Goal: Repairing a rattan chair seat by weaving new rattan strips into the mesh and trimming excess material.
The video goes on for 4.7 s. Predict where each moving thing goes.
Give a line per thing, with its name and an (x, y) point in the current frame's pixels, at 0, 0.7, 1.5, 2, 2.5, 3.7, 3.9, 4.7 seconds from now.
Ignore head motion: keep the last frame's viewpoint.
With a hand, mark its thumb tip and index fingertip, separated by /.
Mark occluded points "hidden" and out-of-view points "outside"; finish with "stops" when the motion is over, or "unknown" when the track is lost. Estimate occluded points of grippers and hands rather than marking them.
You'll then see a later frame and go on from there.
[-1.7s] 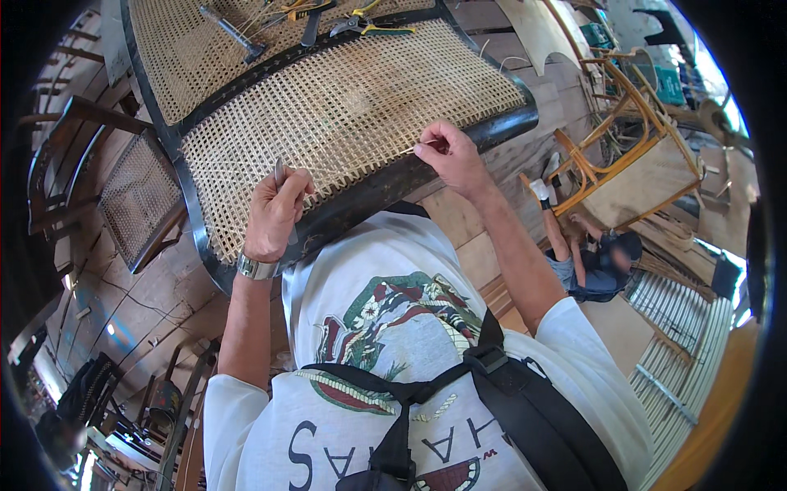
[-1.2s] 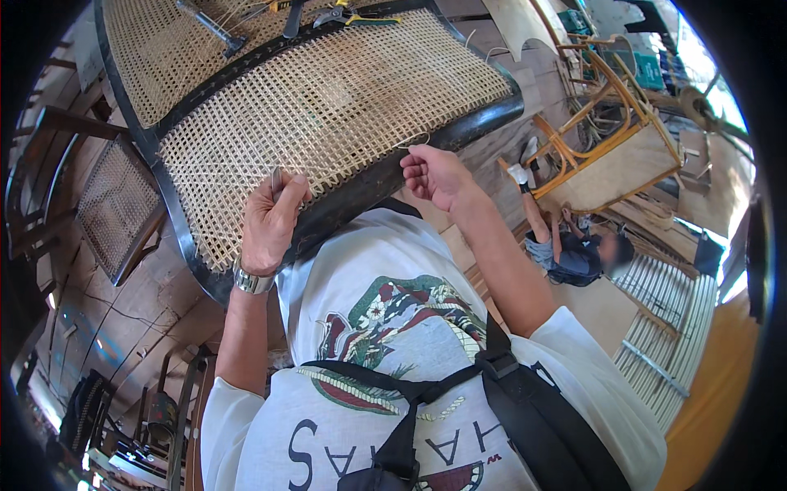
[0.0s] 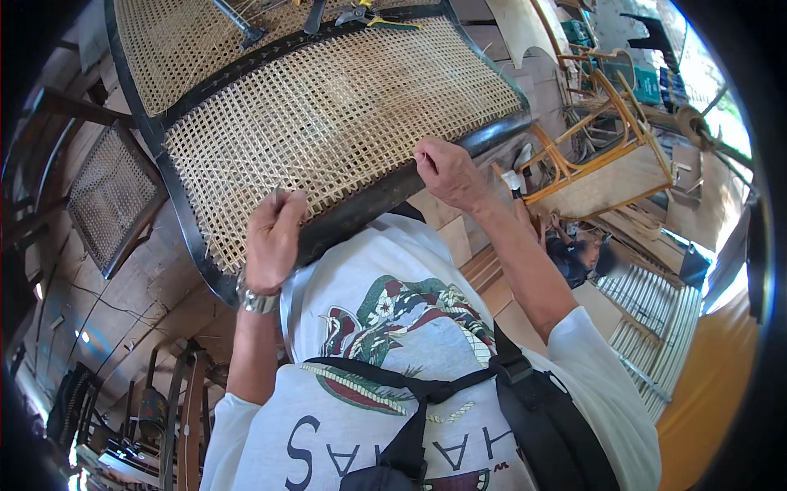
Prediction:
yellow-handled pruning shears: (366, 15) (366, 15) (366, 15) (366, 15) (377, 14) (438, 189) (455, 193) (390, 12)
small metal knife: (279, 196) hidden hidden (293, 338) (360, 335) (378, 360) (361, 365) (391, 299)
long thin rattan strip: (363, 182) (332, 218) (342, 230) (338, 240) (355, 240) (382, 247) (392, 269) (405, 244)
left hand: (297, 196)/(303, 216) (253, 271)/(261, 286) (267, 289)/(269, 306) (270, 317)/(284, 329) (334, 323)/(346, 329) (357, 344)/(371, 352) (336, 354)/(352, 359) (389, 277)/(390, 276)
right hand: (421, 153)/(422, 153) (423, 165)/(425, 145) (386, 201)/(381, 192) (375, 36)/outside (387, 23)/(374, 2) (449, 183)/(416, 196) (471, 187)/(440, 203) (380, 119)/(343, 79)

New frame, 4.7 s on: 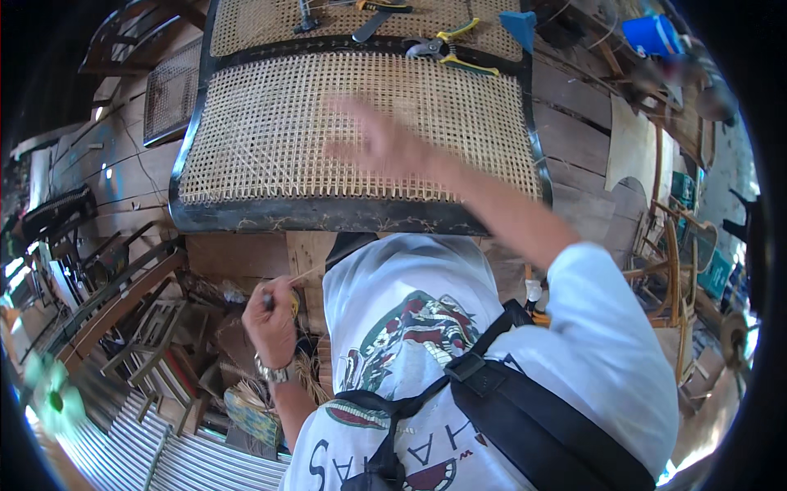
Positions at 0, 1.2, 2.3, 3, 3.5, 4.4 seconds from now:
blue sponge: (519, 28) (519, 28) (519, 28) (519, 28) (517, 23) (566, 126)
small metal knife: (268, 302) (261, 164) (332, 254) (260, 214) (251, 212) (238, 208)
left hand: (278, 285)/(283, 286) (274, 162)/(264, 141) (352, 245)/(337, 243) (271, 192)/(266, 201) (261, 192)/(261, 200) (241, 186)/(222, 193)
right hand: (338, 146)/(341, 96) (543, 224)/(557, 229) (517, 119)/(524, 127) (369, 85)/(374, 69) (491, 35)/(509, 17) (556, 121)/(559, 119)

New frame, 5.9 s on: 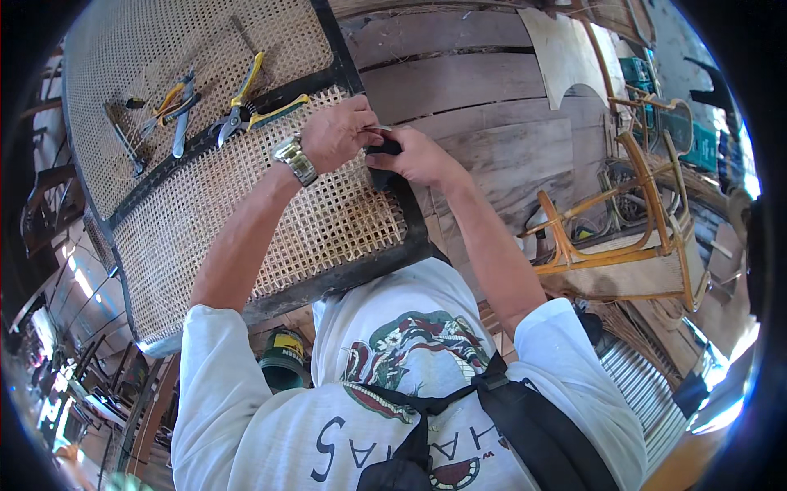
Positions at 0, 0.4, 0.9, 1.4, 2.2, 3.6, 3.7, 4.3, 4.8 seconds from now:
blue sponge: (384, 157) (432, 79) (438, 157) (456, 110) (270, 26) (284, 22) stops
small metal knife: (375, 129) (331, 116) (393, 127) (316, 119) (274, 268) (244, 305) (242, 307) (233, 356) (229, 382)
left hand: (376, 136)/(367, 131) (351, 125)/(344, 124) (399, 150)/(391, 146) (340, 133)/(332, 131) (287, 239)/(274, 239) (257, 263)/(236, 268) (246, 288)/(226, 292) (238, 369)/(228, 366) (228, 372)/(223, 370)
right hand: (371, 155)/(371, 134) (427, 75)/(433, 82) (432, 153)/(434, 150) (455, 98)/(455, 110) (281, 36)/(265, 2) (417, 81)/(416, 84) (392, 99)/(390, 83) (193, 231)/(188, 190) (205, 242)/(194, 208)

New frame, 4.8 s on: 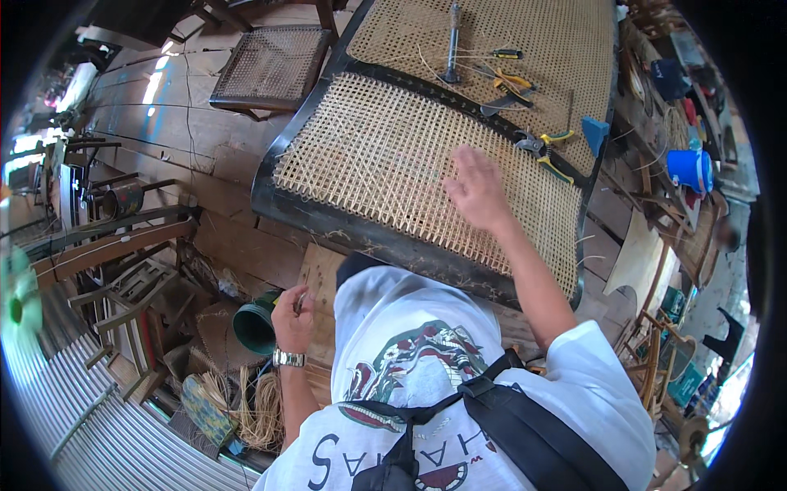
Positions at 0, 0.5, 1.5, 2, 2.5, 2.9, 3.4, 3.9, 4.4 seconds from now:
small metal knife: (299, 304) (245, 203) (227, 148) (237, 133) (243, 133) (250, 128) (251, 145) (297, 184) (300, 189)
left hand: (310, 293)/(305, 287) (261, 196)/(256, 189) (242, 144)/(243, 140) (249, 131)/(250, 127) (253, 133)/(254, 128) (263, 127)/(266, 123) (264, 145)/(266, 141) (314, 182)/(312, 175) (316, 186)/(313, 179)
right hand: (444, 182)/(454, 152) (371, 166)/(384, 138) (390, 143)/(395, 143) (387, 154)/(392, 156) (411, 148)/(418, 139) (382, 150)/(387, 153) (392, 183)/(405, 185) (462, 161)/(467, 163) (460, 160)/(465, 166)

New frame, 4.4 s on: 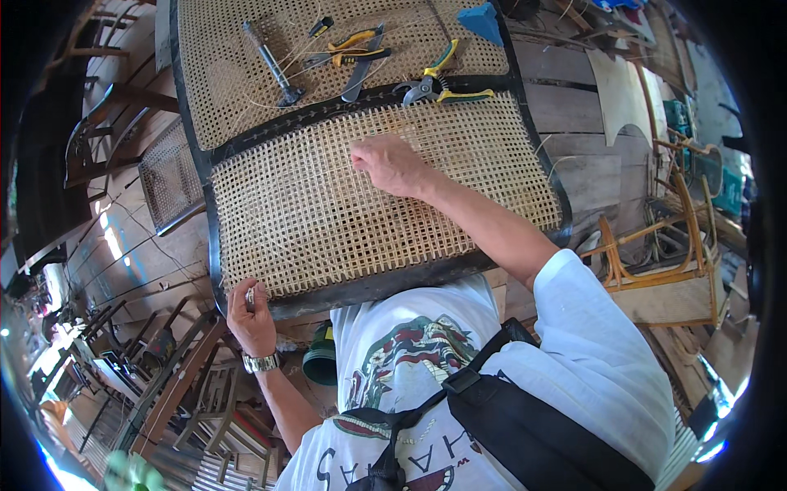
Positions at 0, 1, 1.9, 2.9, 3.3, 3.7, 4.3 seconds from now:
yellow-handled pruning shears: (433, 86) (434, 86) (426, 17) stops
small metal knife: (250, 298) (257, 317) (267, 310) (320, 214) hidden hidden hidden
left hand: (259, 286)/(253, 283) (264, 299)/(260, 298) (274, 294)/(268, 290) (341, 221)/(332, 202) (435, 237)/(425, 211) (479, 207)/(467, 186) (469, 133)/(464, 132)
right hand: (356, 165)/(365, 167) (450, 103)/(458, 83) (411, 93)/(420, 86) (436, 381)/(434, 380) (476, 332)/(474, 331) (523, 281)/(522, 280) (503, 325)/(501, 325)

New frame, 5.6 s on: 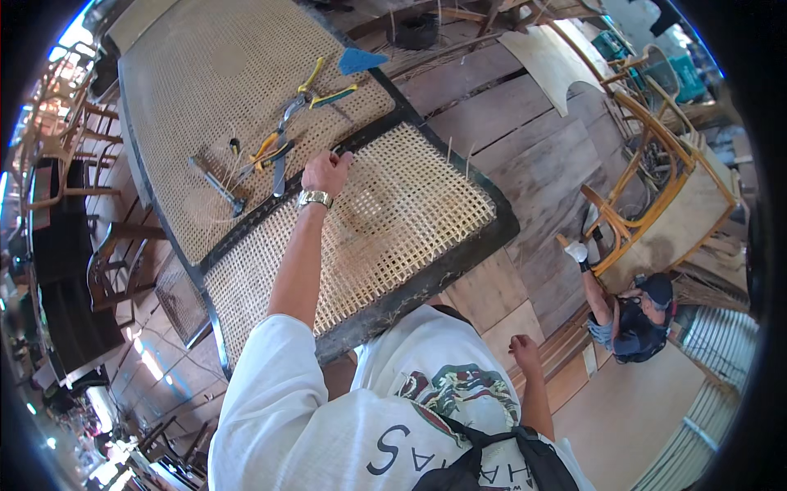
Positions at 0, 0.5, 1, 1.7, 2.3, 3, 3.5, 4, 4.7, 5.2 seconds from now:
small metal knife: (337, 152) (398, 191) (475, 249) hidden hidden hidden hidden (411, 11) hidden hidden
left hand: (346, 159)/(334, 165) (368, 149)/(361, 144) (483, 250)/(472, 226) (387, 212)/(378, 197) (387, 222)/(375, 213) (386, 244)/(378, 240) (428, 96)/(421, 99) (421, 11)/(410, 13) (342, 7)/(331, 4) (368, 15)/(354, 10)
right hand: (513, 338)/(511, 339) (500, 344)/(499, 348) (485, 333)/(486, 336) (531, 329)/(533, 333) (533, 253)/(531, 250) (525, 158)/(524, 156) (507, 115)/(508, 116) (518, 103)/(520, 108) (472, 80)/(476, 88) (476, 77)/(478, 85)

